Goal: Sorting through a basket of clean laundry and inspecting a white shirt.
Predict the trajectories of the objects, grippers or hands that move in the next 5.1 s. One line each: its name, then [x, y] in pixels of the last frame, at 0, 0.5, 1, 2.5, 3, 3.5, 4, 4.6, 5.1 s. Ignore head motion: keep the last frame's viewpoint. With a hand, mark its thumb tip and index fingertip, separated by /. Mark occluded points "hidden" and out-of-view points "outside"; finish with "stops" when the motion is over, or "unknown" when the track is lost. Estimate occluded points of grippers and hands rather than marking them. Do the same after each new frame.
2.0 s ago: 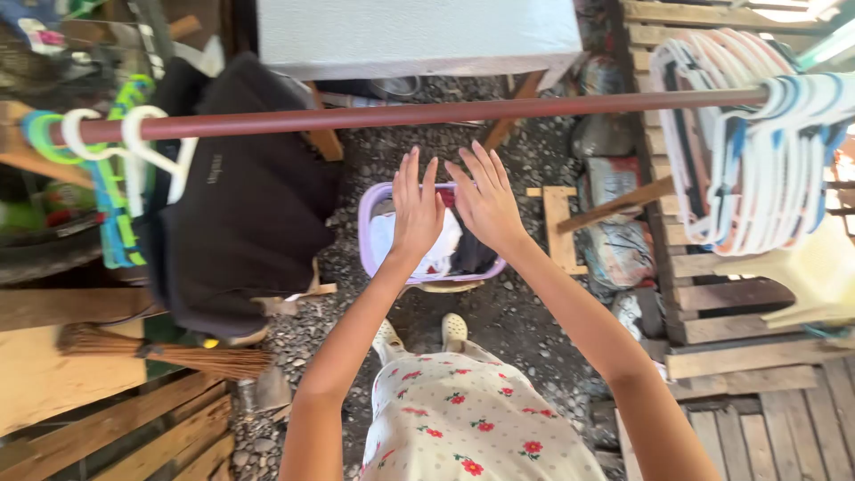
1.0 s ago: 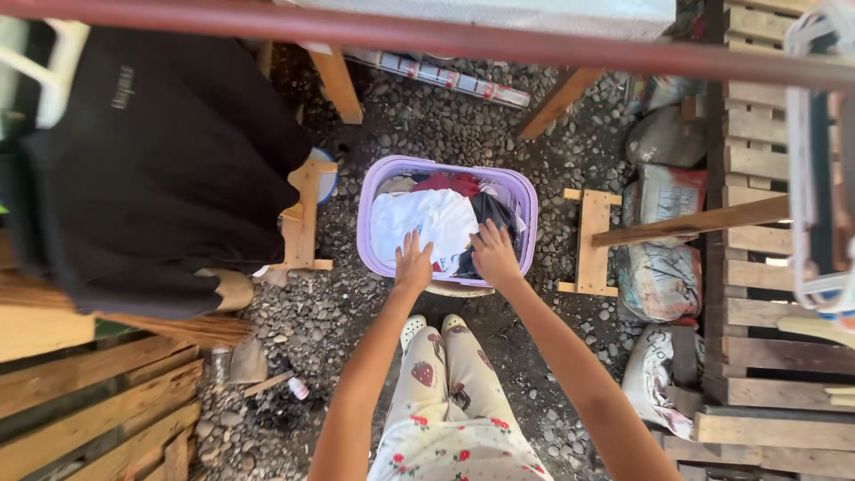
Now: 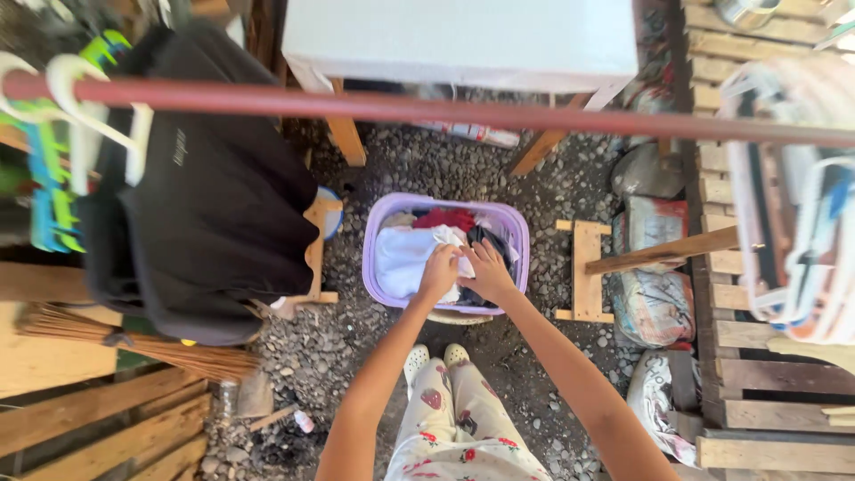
white printed T-shirt: [419, 259] [495, 297] [595, 392] [581, 387] [542, 357] outside outside [563, 423] [552, 413]
left hand: [457, 260]/[462, 257] [471, 246]/[480, 237] [412, 248]/[420, 241] [507, 268]/[498, 252] [495, 265]/[456, 233] [532, 298]/[533, 295] [561, 309]/[556, 286] [448, 245]/[465, 223] [341, 242]/[356, 236]
right hand: [460, 283]/[462, 247] [497, 277]/[501, 246] [661, 230]/[657, 244] [589, 297]/[575, 274] [553, 289]/[551, 273] [534, 273]/[546, 292] [561, 283]/[578, 309] [585, 274]/[577, 266] [688, 288]/[669, 259]

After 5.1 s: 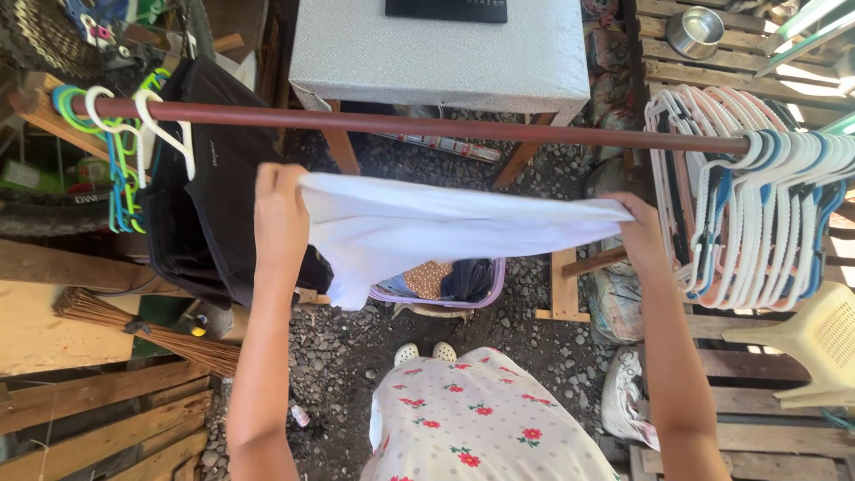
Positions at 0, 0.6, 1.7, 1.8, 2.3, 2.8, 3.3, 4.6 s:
white printed T-shirt: [441, 227] [482, 234] [469, 217] [461, 213] [481, 223] [478, 265] [465, 278] [472, 216]
left hand: [294, 189]/[307, 182] [289, 192]/[293, 186] [276, 191]/[272, 183] [290, 181]/[293, 170] [491, 223]/[487, 159] [504, 252]/[500, 245] [512, 279]/[509, 278] [497, 229]/[473, 247]
right hand: [617, 221]/[600, 197] [651, 198]/[642, 191] [684, 213]/[667, 184] [671, 211]/[648, 188] [488, 205]/[483, 200] [509, 173]/[495, 190] [522, 182]/[532, 222] [462, 286]/[456, 254]

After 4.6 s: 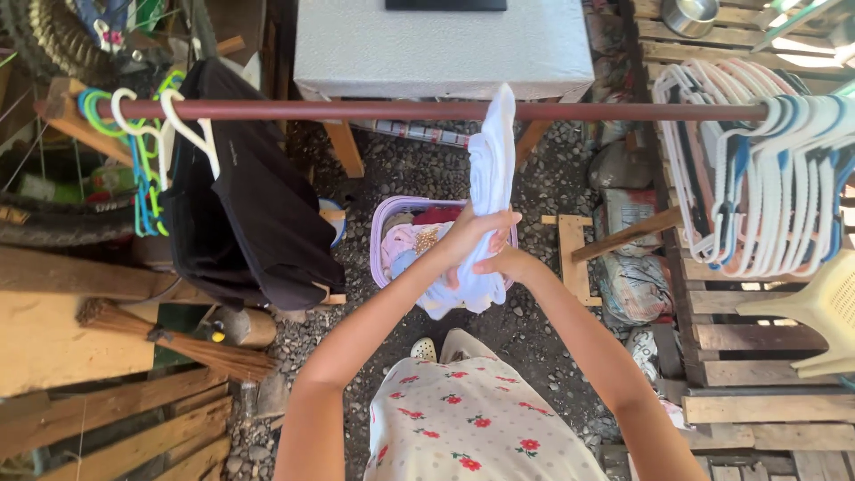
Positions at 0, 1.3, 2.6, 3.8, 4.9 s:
white printed T-shirt: [485, 207] [490, 216] [482, 216] [494, 221] [479, 257]
left hand: [515, 218]/[492, 236] [495, 266]/[491, 280] [507, 244]/[511, 246] [467, 337]/[486, 319] [512, 249]/[495, 256]
right hand: [476, 278]/[469, 247] [492, 197]/[492, 223] [504, 224]/[492, 238] [484, 307]/[483, 302] [476, 189]/[496, 209]

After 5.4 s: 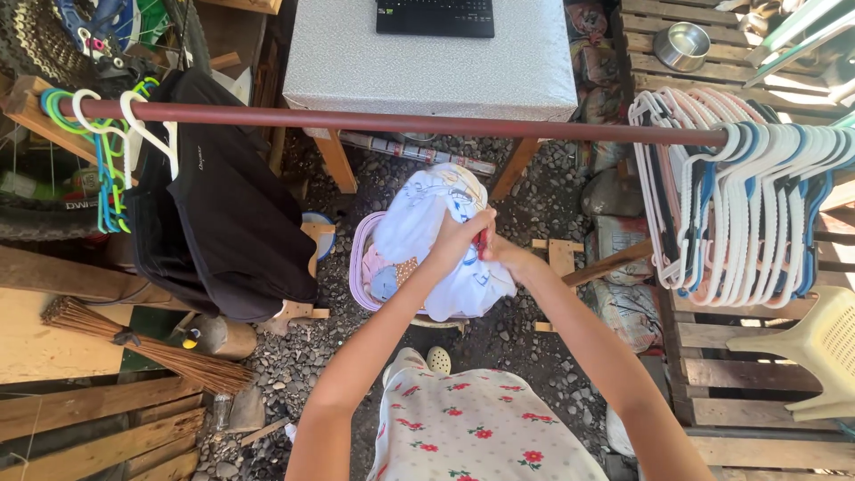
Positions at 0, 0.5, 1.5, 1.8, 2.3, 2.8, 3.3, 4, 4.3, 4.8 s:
white printed T-shirt: [452, 240] [461, 250] [477, 251] [468, 255] [468, 241] [437, 225] [492, 269] [467, 257] [483, 250] [480, 259]
left hand: [493, 209]/[483, 227] [504, 223]/[487, 213] [493, 282]/[494, 275] [503, 289]/[496, 282] [511, 252]/[497, 220] [512, 228]/[482, 210] [511, 305]/[505, 273] [455, 187]/[472, 194] [501, 257]/[502, 254] [481, 296]/[464, 287]
right hand: [487, 255]/[470, 236] [461, 275]/[463, 244] [473, 229]/[479, 234] [464, 233]/[477, 245] [497, 272]/[476, 241] [456, 281]/[457, 263] [528, 200]/[472, 220] [458, 296]/[463, 307] [551, 212]/[469, 215] [478, 229]/[483, 225]

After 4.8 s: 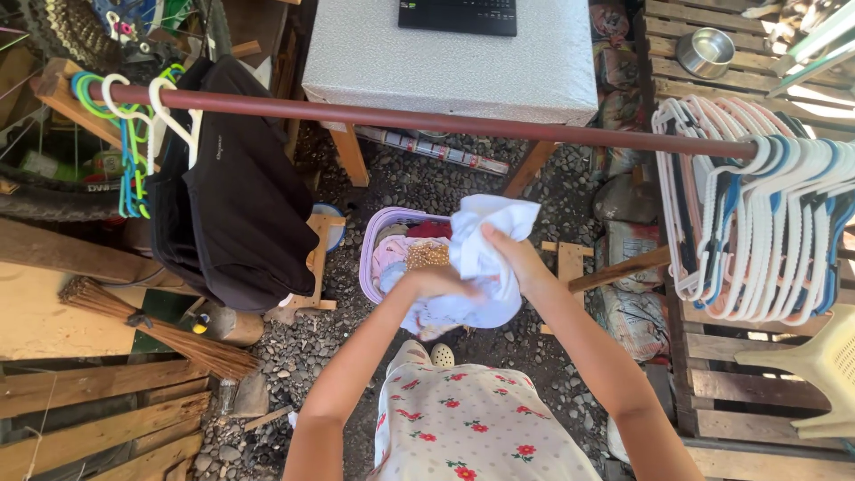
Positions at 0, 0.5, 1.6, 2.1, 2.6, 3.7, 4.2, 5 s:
white printed T-shirt: [484, 261] [476, 298] [451, 276] [439, 264] [421, 254] [428, 220] [404, 229] [449, 235]
left hand: [483, 298]/[466, 288] [487, 204]/[482, 239] [479, 221]/[477, 223] [457, 219]/[460, 220] [405, 211]/[422, 208] [358, 176]/[372, 163] [213, 190]/[219, 182] [295, 208]/[298, 197]
right hand: [482, 230]/[487, 227] [450, 276]/[456, 249] [490, 214]/[489, 226] [474, 215]/[477, 221] [463, 216]/[464, 223] [512, 213]/[497, 193] [600, 233]/[599, 225] [640, 218]/[620, 214]

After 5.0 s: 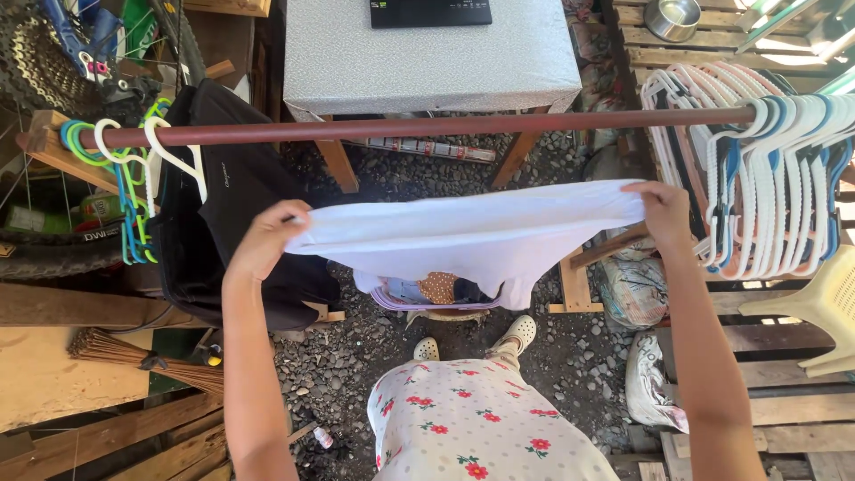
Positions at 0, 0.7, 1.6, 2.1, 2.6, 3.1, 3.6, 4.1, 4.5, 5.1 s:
white printed T-shirt: [461, 234] [461, 206] [456, 204] [461, 204] [449, 213] [451, 227] [451, 207] [460, 205] [454, 215] [457, 214]
left hand: [304, 230]/[305, 218] [293, 214]/[303, 189] [271, 234]/[255, 195] [278, 211]/[266, 181] [284, 220]/[290, 207] [301, 250]/[301, 228] [293, 237]/[293, 206] [251, 189]/[223, 168] [286, 222]/[293, 200] [302, 231]/[306, 212]
right hand: [645, 191]/[625, 190] [639, 219]/[624, 177] [660, 201]/[678, 170] [650, 192]/[646, 177] [615, 216]/[615, 188] [616, 228]/[611, 201] [633, 217]/[628, 193] [654, 202]/[662, 213] [631, 210]/[627, 189] [614, 214]/[611, 193]

